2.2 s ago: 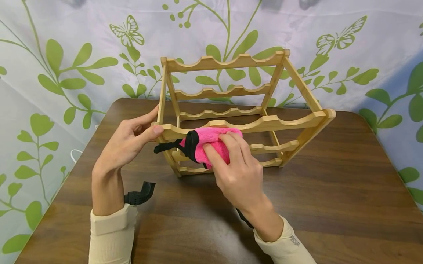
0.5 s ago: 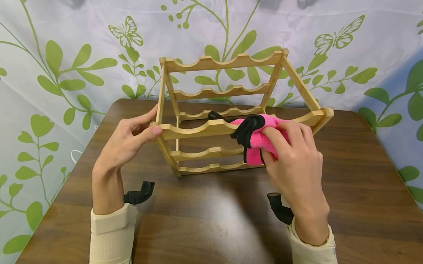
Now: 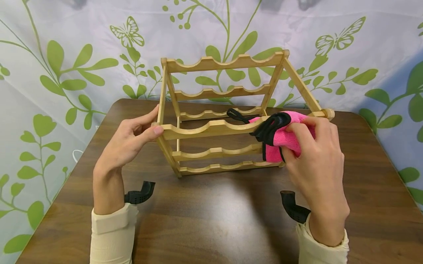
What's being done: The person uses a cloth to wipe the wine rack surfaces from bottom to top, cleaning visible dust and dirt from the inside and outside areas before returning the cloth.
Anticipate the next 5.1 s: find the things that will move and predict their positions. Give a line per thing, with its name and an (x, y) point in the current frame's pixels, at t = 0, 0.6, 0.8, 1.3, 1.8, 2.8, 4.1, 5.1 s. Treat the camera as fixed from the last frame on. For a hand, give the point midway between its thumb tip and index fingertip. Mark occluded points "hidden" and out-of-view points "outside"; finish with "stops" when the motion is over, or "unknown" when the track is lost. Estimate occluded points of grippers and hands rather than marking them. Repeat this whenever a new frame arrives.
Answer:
pink cloth with black trim: (282, 134) (289, 134) (289, 137) (203, 166) (189, 152) (198, 156) (216, 156) (235, 152)
left hand: (164, 117) (163, 115) (159, 111) (156, 107) stops
right hand: (290, 137) (298, 135) (297, 136) (216, 168) (186, 157) (197, 158) (225, 159) (244, 157)

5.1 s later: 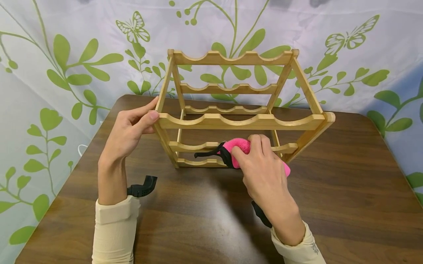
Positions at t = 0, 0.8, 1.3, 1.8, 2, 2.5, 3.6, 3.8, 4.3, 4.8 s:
pink cloth with black trim: (241, 152) (254, 152) (263, 158) (339, 121) (329, 119) (308, 121) (250, 137) (226, 149) (237, 145) (256, 146)
right hand: (249, 157) (265, 158) (273, 167) (359, 117) (350, 112) (314, 125) (262, 139) (241, 148) (247, 146) (269, 147)

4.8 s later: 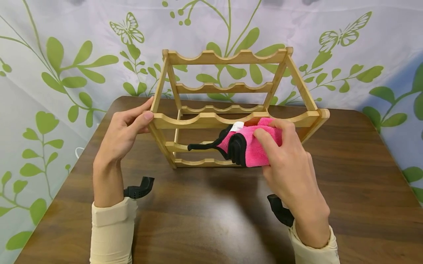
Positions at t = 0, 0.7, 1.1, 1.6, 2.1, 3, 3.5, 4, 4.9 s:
pink cloth with black trim: (251, 144) (267, 138) (217, 156) (155, 168) (155, 153) (187, 163) (212, 161) (228, 151) (267, 150)
left hand: (156, 105) (156, 105) (156, 105) (156, 105) (157, 106) (155, 114) (154, 113) (155, 106) (155, 106)
right hand: (264, 146) (275, 142) (225, 157) (168, 165) (170, 145) (200, 153) (230, 151) (244, 143) (286, 140)

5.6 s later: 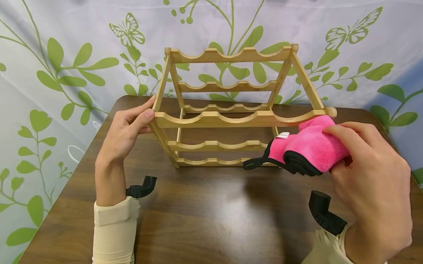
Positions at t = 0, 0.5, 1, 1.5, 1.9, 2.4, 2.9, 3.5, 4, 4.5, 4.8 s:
pink cloth with black trim: (312, 147) (202, 180) (179, 177) (184, 172) (194, 171) (205, 171) (219, 169) (235, 167) (242, 167) (252, 167) (262, 167)
right hand: (340, 136) (225, 167) (194, 165) (197, 162) (208, 161) (218, 160) (233, 157) (249, 158) (259, 159) (270, 160) (282, 159)

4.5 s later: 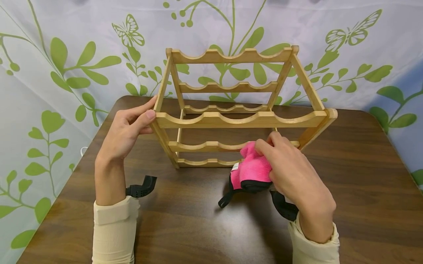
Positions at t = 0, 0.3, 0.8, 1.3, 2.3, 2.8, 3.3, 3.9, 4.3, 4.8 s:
pink cloth with black trim: (253, 168) (264, 167) (278, 161) (294, 146) (235, 168) (182, 180) (188, 157) (221, 155) (247, 152) (292, 149)
right hand: (271, 160) (283, 160) (300, 158) (315, 141) (255, 160) (199, 166) (208, 149) (241, 143) (267, 143) (311, 138)

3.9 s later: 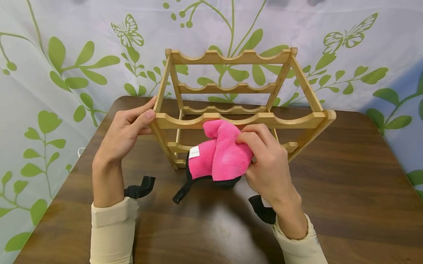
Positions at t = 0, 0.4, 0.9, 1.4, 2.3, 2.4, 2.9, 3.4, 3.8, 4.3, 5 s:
pink cloth with black trim: (221, 155) (247, 152) (291, 149) (314, 145) (191, 180) (198, 175) (215, 174) (233, 171) (246, 168) (264, 165) (267, 158)
right hand: (241, 143) (267, 143) (311, 138) (343, 136) (213, 164) (216, 162) (233, 158) (250, 157) (261, 155) (279, 154) (290, 154)

